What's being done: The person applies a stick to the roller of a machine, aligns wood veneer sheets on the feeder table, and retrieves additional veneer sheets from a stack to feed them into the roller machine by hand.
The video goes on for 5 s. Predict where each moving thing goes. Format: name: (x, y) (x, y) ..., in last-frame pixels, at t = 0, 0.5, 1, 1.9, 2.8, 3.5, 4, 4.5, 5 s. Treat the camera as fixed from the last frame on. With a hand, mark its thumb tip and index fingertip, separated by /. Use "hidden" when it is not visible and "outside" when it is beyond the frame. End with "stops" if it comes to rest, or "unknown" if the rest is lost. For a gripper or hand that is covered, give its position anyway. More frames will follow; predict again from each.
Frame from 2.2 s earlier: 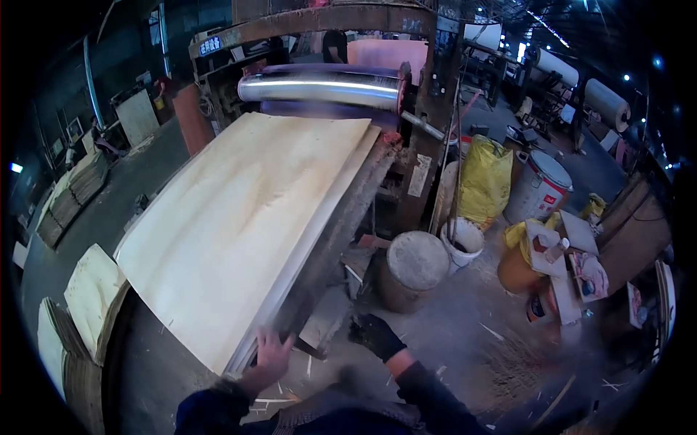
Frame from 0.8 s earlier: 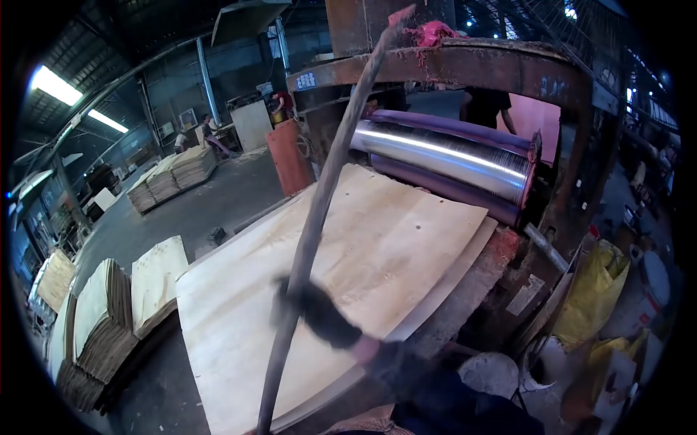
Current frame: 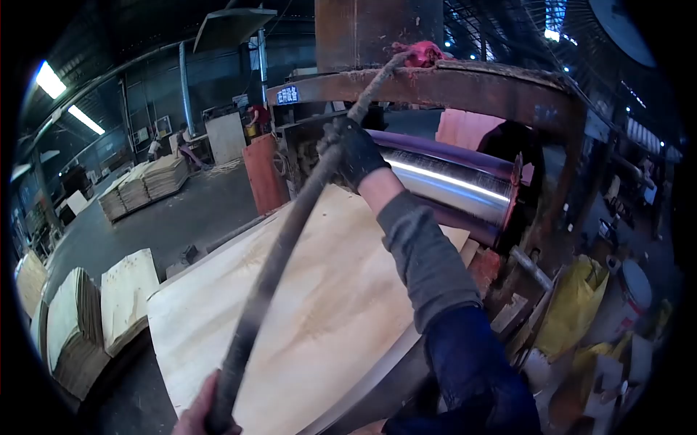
long wooden stick: (300, 215) (353, 187) (377, 149) (382, 139) (377, 145) (367, 158) (363, 163) (360, 169) (357, 171)
left hand: (231, 430)/(214, 374) (318, 358)/(302, 306) (340, 267)/(336, 222) (332, 268)/(326, 224) stops
right hand: (335, 119)/(333, 125) (387, 89)/(375, 100) (444, 222)/(426, 227) (412, 359)/(409, 353) stops

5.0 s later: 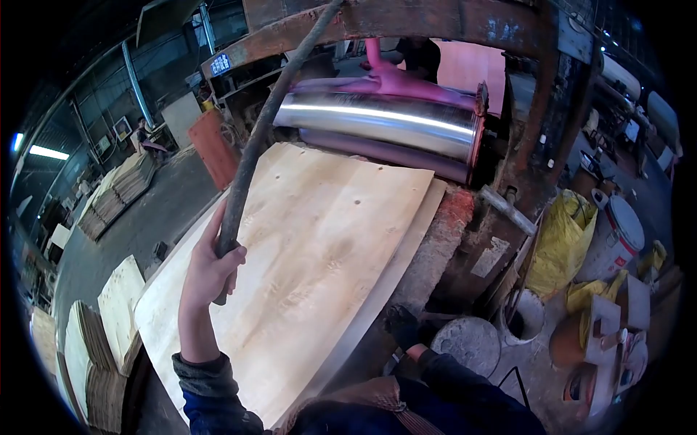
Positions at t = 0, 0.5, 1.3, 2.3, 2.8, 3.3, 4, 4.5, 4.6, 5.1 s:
long wooden stick: (259, 133) (259, 130) (263, 124) (276, 96) (281, 86) (276, 99) (270, 114) (288, 79) (288, 75) (245, 132)
left hand: (239, 256)/(226, 203) (239, 257)/(227, 204) (239, 258)/(229, 200) (239, 260)/(225, 203) (238, 260)/(227, 213) (237, 262)/(224, 214) (223, 316)/(207, 272) (229, 260)/(229, 220) (224, 234)/(231, 189) (216, 340)/(221, 295)
right hand: (390, 318)/(385, 312) (392, 317)/(387, 311) (392, 317)/(387, 310) (390, 316)/(384, 314) (387, 317)/(388, 317) (349, 226)/(341, 221) (309, 49)/(288, 59) (320, 12)/(308, 25) outside/(322, 10) (252, 68)/(256, 78)

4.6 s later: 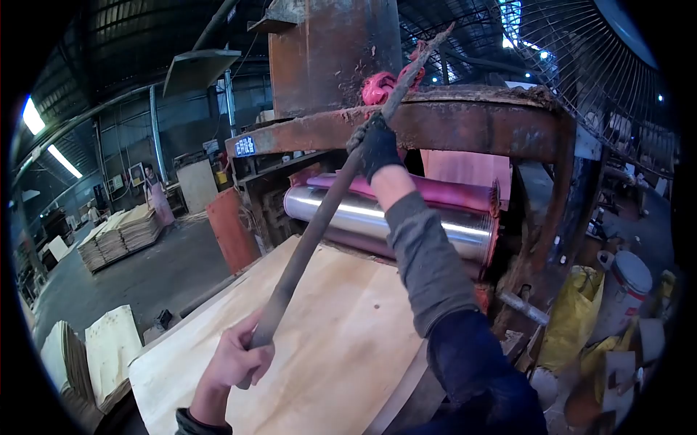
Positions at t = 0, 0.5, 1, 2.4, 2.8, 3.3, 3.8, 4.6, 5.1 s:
long wooden stick: (335, 196) (291, 251) (275, 350) outside outside outside hidden hidden hidden
pale veneer sheet: (307, 346) (307, 346) (307, 346) (307, 346) (307, 346) (307, 346) (307, 346) (94, 325) (90, 318)
left hand: (271, 353)/(277, 308) outside/(269, 409) outside unknown
right hand: (377, 110)/(367, 123) (294, 176)/(295, 185) (281, 237)/(281, 248) outside outside outside outside (147, 423)/(145, 421) (147, 423)/(148, 423)

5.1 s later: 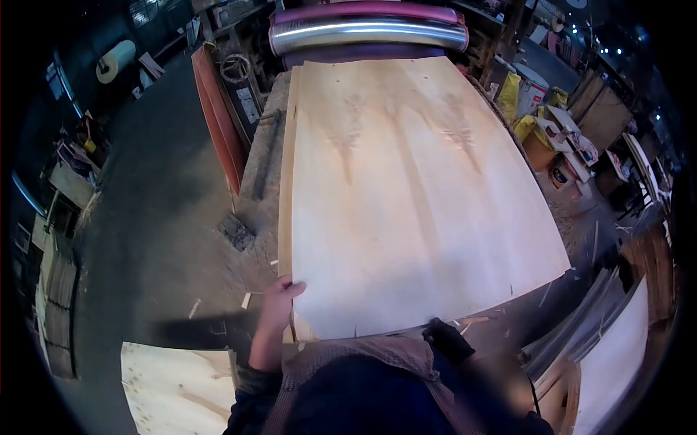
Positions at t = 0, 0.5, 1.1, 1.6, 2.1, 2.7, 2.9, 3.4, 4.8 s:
pale veneer sheet: (408, 179) (414, 159) (409, 91) (393, 58) hidden hidden hidden hidden hidden
pale veneer sheet: hidden (373, 314) (444, 201) (425, 184) (438, 155) (411, 81) (411, 81) (411, 81) hidden
pale veneer sheet: hidden hidden hidden hidden (375, 312) (430, 208) (423, 190) (414, 189) (421, 142)
left hand: (304, 286)/(307, 280) (273, 270)/(262, 258) (315, 292)/(296, 275) (313, 289)/(311, 260) (289, 271)/(277, 252) (313, 291)/(297, 274) (309, 285)/(300, 268) (302, 278)/(295, 252) (301, 271)/(281, 255)
right hand: (436, 321)/(430, 326) (440, 274)/(433, 284) (400, 201)/(392, 201) (425, 315)/(411, 317) (432, 277)/(427, 285) (408, 235)/(397, 232) (412, 294)/(398, 289) (433, 327)/(421, 329) (440, 227)/(432, 238)

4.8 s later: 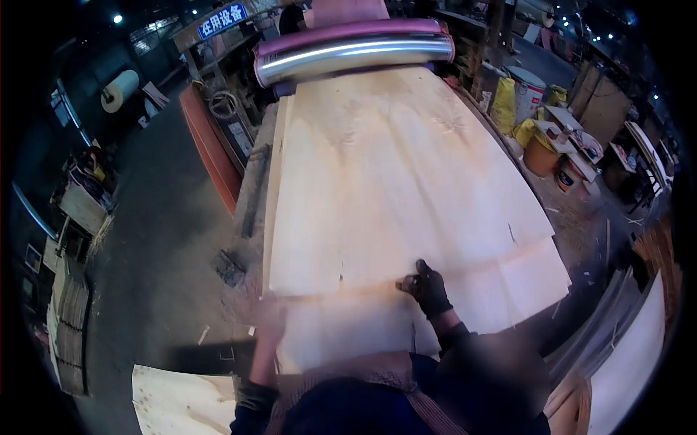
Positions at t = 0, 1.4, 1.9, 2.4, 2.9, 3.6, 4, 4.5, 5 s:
pale veneer sheet: (387, 321) (381, 225) (391, 155) (354, 122) (354, 122) hidden hidden hidden hidden
pale veneer sheet: hidden hidden (396, 305) (389, 243) (354, 252) (376, 145) (354, 117) (354, 117) hidden
tan veneer sheet with short splits: hidden hidden hidden hidden hidden (392, 283) (365, 266) (357, 241) (378, 154)
left hand: (284, 307)/(265, 292) (281, 308)/(278, 292) (280, 290)/(263, 275) (290, 308)/(276, 289) (261, 294)/(250, 261) (282, 315)/(264, 299) (272, 315)/(271, 293) (241, 288)/(234, 255) (279, 318)/(264, 302)
right hand: (418, 262)/(410, 273) (417, 361)/(412, 363) (401, 240)/(392, 247) (376, 327)/(363, 323) (406, 360)/(400, 364) (378, 236)/(374, 236) (382, 354)/(371, 350) (399, 358)/(400, 356) (380, 238)/(377, 239)

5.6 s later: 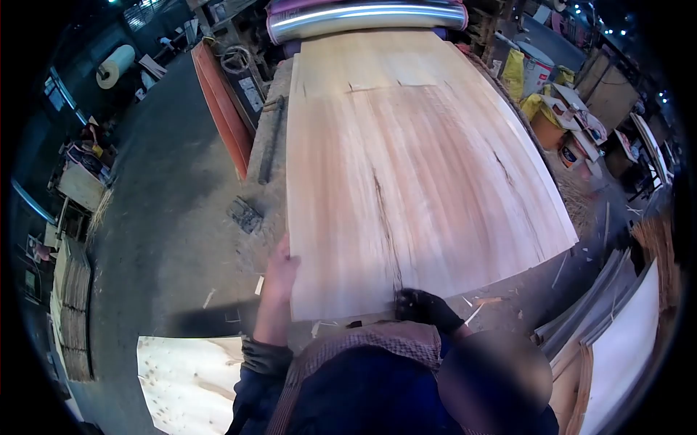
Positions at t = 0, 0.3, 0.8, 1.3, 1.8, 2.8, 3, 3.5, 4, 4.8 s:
reddish streaked veneer sheet: (412, 185) (406, 167) (419, 118) (395, 73) (395, 73) hidden hidden hidden hidden hidden
reddish streaked veneer sheet: hidden hidden (405, 270) (423, 192) (403, 169) (411, 67) (411, 67) (411, 67) hidden hidden
grey-stained veneer sheet: hidden hidden hidden hidden hidden (440, 189) (425, 186) (418, 152) (431, 106) (390, 44)
pale veneer sheet: hidden hidden hidden hidden hidden hidden hidden hidden (404, 253) (425, 171)
left hand: (299, 259)/(294, 231) (289, 238)/(284, 204) (291, 252)/(278, 240) (299, 265)/(295, 250) (291, 243)/(291, 210) (311, 264)/(301, 250) (308, 260)/(306, 240) (294, 230)/(296, 201) (298, 248)/(284, 237) (341, 251)/(337, 230)
right hand: (418, 294)/(402, 293) (435, 300)/(424, 306) (412, 212)/(406, 220) (403, 236)/(392, 231) (430, 300)/(421, 306) (398, 196)/(391, 194) (406, 254)/(395, 247) (435, 296)/(428, 306) (412, 204)/(404, 209) (419, 289)/(410, 287)

